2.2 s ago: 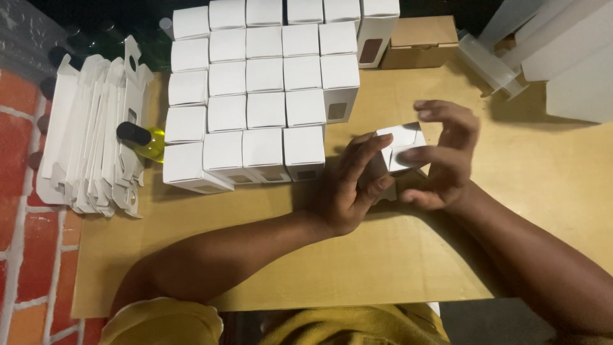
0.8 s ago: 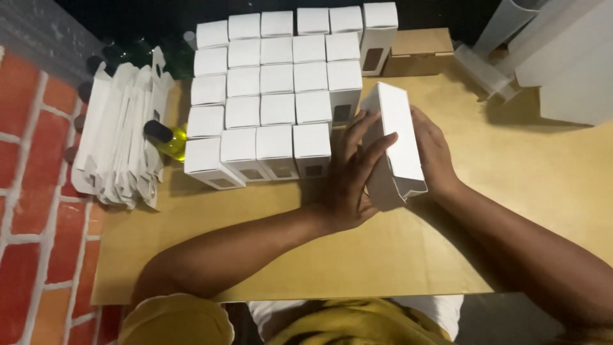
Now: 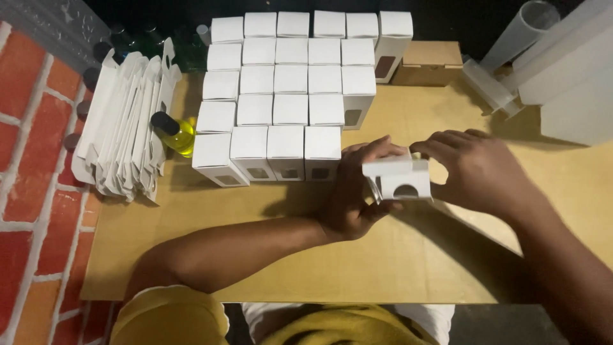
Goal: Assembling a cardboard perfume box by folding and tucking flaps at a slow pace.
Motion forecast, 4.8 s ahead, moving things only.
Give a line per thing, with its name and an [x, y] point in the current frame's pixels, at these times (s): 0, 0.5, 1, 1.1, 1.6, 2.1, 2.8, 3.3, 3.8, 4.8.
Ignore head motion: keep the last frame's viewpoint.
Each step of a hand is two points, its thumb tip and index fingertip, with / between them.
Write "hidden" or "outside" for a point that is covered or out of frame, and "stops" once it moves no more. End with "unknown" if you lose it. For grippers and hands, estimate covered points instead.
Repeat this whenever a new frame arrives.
white cardboard perfume box: [396, 182] [413, 169] [414, 168] [417, 166] [416, 176] [414, 182] [415, 186] [421, 175] [420, 175] [413, 166]
left hand: [401, 212]/[391, 140] [407, 198]/[394, 133] [403, 186]/[401, 134] [403, 185]/[404, 135] [394, 201]/[403, 139] [397, 186]/[390, 162] [406, 200]/[388, 170] [404, 199]/[387, 159] [408, 195]/[391, 143] [407, 195]/[393, 133]
right hand: [433, 181]/[425, 162] [415, 200]/[439, 177] [416, 186]/[461, 129] [417, 184]/[450, 133] [430, 202]/[423, 198] [433, 220]/[431, 208] [457, 193]/[451, 187] [454, 177]/[458, 162] [443, 209]/[436, 184] [439, 202]/[439, 162]

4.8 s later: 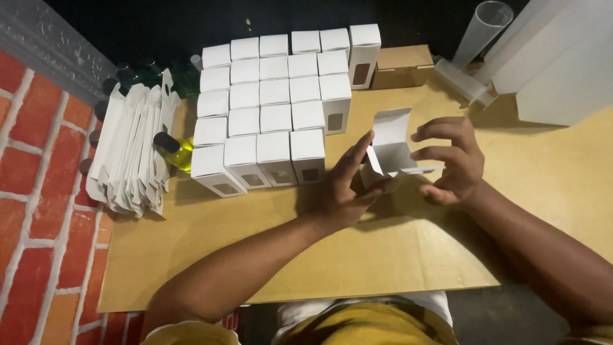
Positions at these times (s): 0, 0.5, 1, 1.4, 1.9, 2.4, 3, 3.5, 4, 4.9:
left hand: [389, 189]/[367, 133] [390, 189]/[370, 133] [392, 187]/[374, 133] [389, 189]/[374, 140] [388, 188]/[374, 141] [388, 185]/[361, 143] [391, 184]/[367, 142] [383, 180]/[356, 148] [376, 178]/[365, 138] [399, 203]/[373, 141]
right hand: [418, 192]/[414, 156] [400, 173]/[418, 150] [406, 160]/[407, 141] [392, 189]/[407, 152] [394, 219]/[389, 182] [451, 148]/[443, 135] [412, 182]/[409, 128] [420, 172]/[417, 150] [409, 187]/[401, 156] [404, 192]/[413, 173]

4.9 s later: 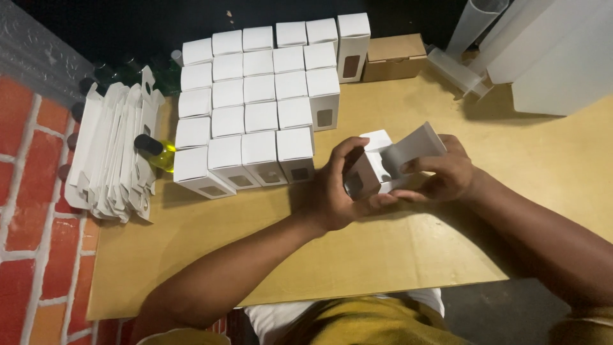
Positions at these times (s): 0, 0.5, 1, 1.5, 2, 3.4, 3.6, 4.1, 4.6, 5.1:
white cardboard perfume box: [379, 169] [379, 169] [380, 169] [387, 186] [387, 189] [393, 183] [391, 169] [389, 166] [384, 167] [389, 169]
left hand: [390, 202]/[363, 137] [386, 196]/[363, 150] [378, 188]/[365, 144] [376, 185]/[390, 153] [367, 187]/[390, 155] [362, 192]/[373, 140] [373, 196]/[362, 135] [373, 176]/[371, 132] [364, 171]/[360, 126] [370, 175]/[371, 138]
right hand: [396, 189]/[405, 169] [444, 155]/[423, 139] [404, 178]/[406, 152] [399, 208]/[390, 165] [398, 215]/[388, 179] [392, 202]/[394, 163] [394, 185]/[401, 149] [406, 183]/[389, 131] [405, 185]/[383, 128] [395, 192]/[392, 144]

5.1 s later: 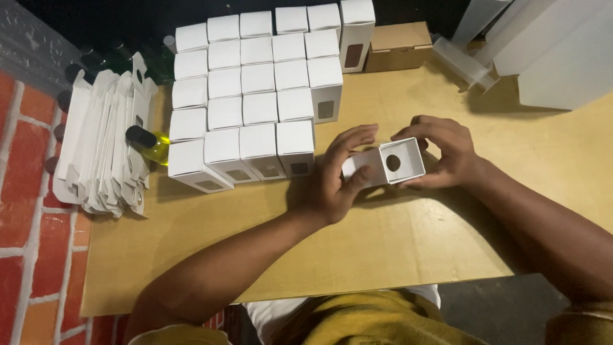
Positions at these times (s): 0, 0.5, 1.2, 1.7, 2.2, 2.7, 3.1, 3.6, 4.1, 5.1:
white cardboard perfume box: [393, 164] [392, 167] [389, 169] [393, 170] [394, 168] [393, 158] [375, 157] [382, 165] [392, 159] [385, 162]
left hand: [374, 171]/[375, 131] [392, 197]/[386, 144] [391, 194]/[381, 145] [391, 201]/[376, 136] [393, 196]/[369, 128] [392, 204]/[349, 116] [350, 167]/[351, 153] [358, 150]/[369, 135] [388, 188]/[365, 128] [380, 178]/[360, 117]
right hand: [398, 187]/[396, 138] [399, 190]/[399, 144] [403, 189]/[408, 171] [405, 188]/[407, 168] [399, 190]/[419, 169] [405, 183]/[421, 164] [418, 184]/[424, 134] [400, 169]/[409, 149] [426, 183]/[422, 132] [404, 180]/[399, 144]

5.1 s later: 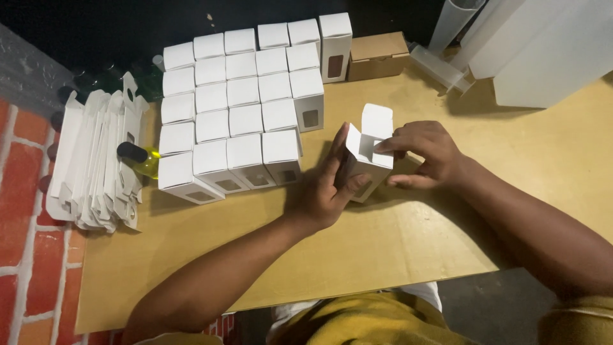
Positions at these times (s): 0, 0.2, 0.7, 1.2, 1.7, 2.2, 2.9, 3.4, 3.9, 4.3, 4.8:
left hand: [363, 181]/[341, 124] [364, 179]/[339, 125] [367, 183]/[357, 145] [369, 191]/[361, 150] [367, 191]/[356, 148] [365, 188]/[356, 150] [370, 191]/[371, 156] [364, 188]/[367, 157] [358, 182]/[361, 158] stops
right hand: [386, 182]/[379, 148] [384, 179]/[378, 148] [382, 179]/[388, 145] [413, 183]/[418, 117] [402, 175]/[391, 162] [397, 174]/[389, 162] [392, 168]/[388, 160] [389, 180]/[382, 164] [385, 178]/[378, 164] stops

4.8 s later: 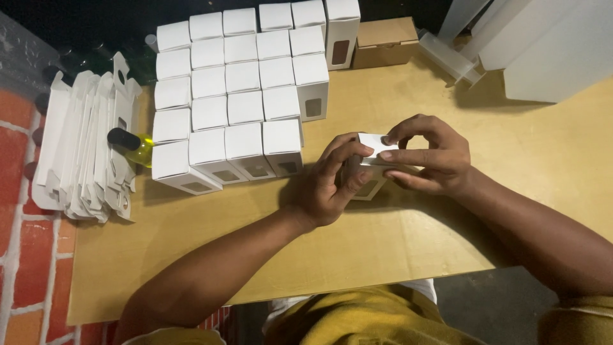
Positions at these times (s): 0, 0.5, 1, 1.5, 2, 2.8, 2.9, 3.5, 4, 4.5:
left hand: [361, 179]/[365, 152] [361, 178]/[365, 156] [362, 178]/[365, 156] [362, 177]/[365, 156] [363, 175]/[364, 145] [375, 188]/[368, 152] [373, 189]/[366, 152] [371, 189]/[367, 154] [374, 193]/[374, 168] [372, 190]/[371, 170]
right hand: [389, 171]/[384, 159] [389, 172]/[382, 162] [389, 172]/[382, 163] [388, 171]/[386, 166] [387, 173]/[380, 165] [406, 181]/[387, 152] [408, 179]/[387, 151] [406, 171]/[393, 153] [399, 183]/[384, 163] [390, 183]/[378, 165]

